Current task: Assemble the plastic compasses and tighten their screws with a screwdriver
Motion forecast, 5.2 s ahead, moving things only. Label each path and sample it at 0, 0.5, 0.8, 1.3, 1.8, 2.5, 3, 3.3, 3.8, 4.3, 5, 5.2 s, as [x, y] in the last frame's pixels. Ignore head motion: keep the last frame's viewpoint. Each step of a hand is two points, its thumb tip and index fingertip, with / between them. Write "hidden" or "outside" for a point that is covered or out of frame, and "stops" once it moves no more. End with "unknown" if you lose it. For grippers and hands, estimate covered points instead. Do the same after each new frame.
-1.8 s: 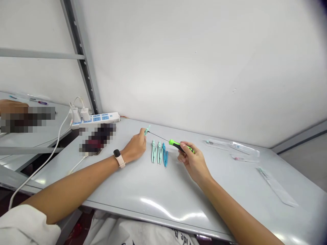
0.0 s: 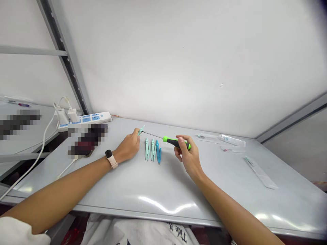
right hand: [178, 136]/[176, 139] [179, 136]/[176, 139] [176, 138]/[176, 138] [179, 137]/[175, 139] [172, 142]/[175, 138] [173, 142]/[178, 136] [176, 139]/[177, 137] [176, 140]/[178, 138] [175, 141]/[178, 137] [173, 145]/[174, 139] [175, 141]/[173, 140] [172, 145]/[176, 136]

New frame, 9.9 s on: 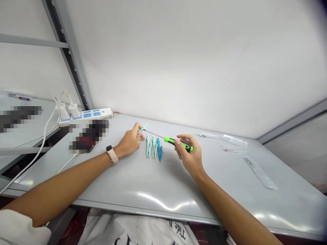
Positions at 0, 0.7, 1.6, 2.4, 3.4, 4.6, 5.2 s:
right hand: [176, 139]/[177, 139] [176, 138]/[174, 145] [179, 140]/[177, 147] [176, 141]/[175, 148] [176, 140]/[175, 148] [180, 138]/[178, 147] [181, 138]/[180, 146]

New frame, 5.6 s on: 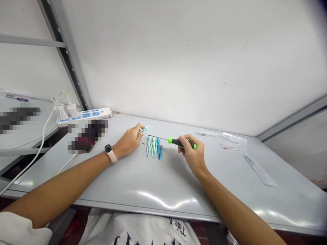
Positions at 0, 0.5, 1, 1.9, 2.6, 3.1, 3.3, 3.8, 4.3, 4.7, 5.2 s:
mint green plastic compass: [143, 130] [142, 131] [142, 131] [151, 142] [154, 146] [153, 146] [153, 146] [153, 143] [153, 143] [153, 144] [154, 145]
left hand: [143, 132]/[145, 131] [142, 134]/[144, 133] [144, 132]/[144, 133] [152, 143]/[157, 143] [154, 147]/[157, 146] [154, 147]/[156, 147] [154, 147]/[155, 147] [150, 142]/[150, 143] [151, 143]/[153, 143] [154, 145]/[153, 147] [157, 148]/[152, 149]
right hand: [180, 136]/[180, 145] [180, 137]/[179, 145] [174, 138]/[175, 137] [172, 142]/[172, 140] [163, 145]/[164, 154] [164, 144]/[164, 153] stops

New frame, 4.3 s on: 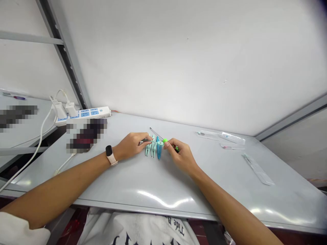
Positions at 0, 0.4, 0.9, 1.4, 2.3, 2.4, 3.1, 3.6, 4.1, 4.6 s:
mint green plastic compass: [152, 142] [152, 143] [154, 145] [154, 146] [153, 150] stops
left hand: [150, 142]/[152, 142] [153, 145]/[152, 146] [156, 148]/[151, 149] [156, 149]/[151, 150] [156, 151]/[150, 152] [156, 152]/[150, 152] [156, 152]/[150, 152] [156, 153]/[153, 152] [156, 151]/[153, 156] [157, 150]/[150, 153]
right hand: [165, 142]/[165, 151] [165, 143]/[165, 150] [164, 144]/[164, 151] [164, 144]/[163, 152] [162, 147]/[163, 154] stops

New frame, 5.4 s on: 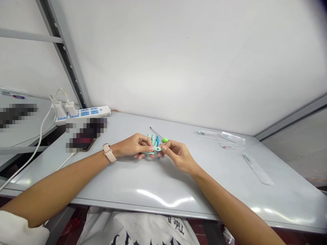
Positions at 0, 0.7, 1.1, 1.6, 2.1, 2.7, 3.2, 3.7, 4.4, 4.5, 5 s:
green and black screwdriver: [166, 140] [166, 140] [166, 140] [166, 140] [167, 142] [171, 155] [173, 156] [174, 144] [176, 135] stops
mint green plastic compass: [153, 150] [152, 139] [149, 138] [146, 136] [137, 126] [138, 128] [138, 128] [140, 129] [146, 136] stops
small dark screw: hidden hidden [145, 175] [145, 175] [145, 175] [145, 175] [145, 176] [144, 152] [149, 131] stops
left hand: [157, 151]/[151, 153] [156, 141]/[152, 142] [153, 137]/[149, 140] [149, 134]/[146, 135] [138, 129]/[137, 126] [139, 130]/[137, 127] [140, 130]/[138, 127] [142, 131]/[141, 129] [150, 135]/[146, 135] stops
right hand: [162, 146]/[163, 154] [168, 140]/[166, 147] [163, 146]/[164, 152] [155, 159]/[152, 158] [173, 147]/[173, 147] [177, 143]/[181, 149] [179, 144]/[183, 150] [183, 135]/[188, 144] [188, 128]/[190, 140] stops

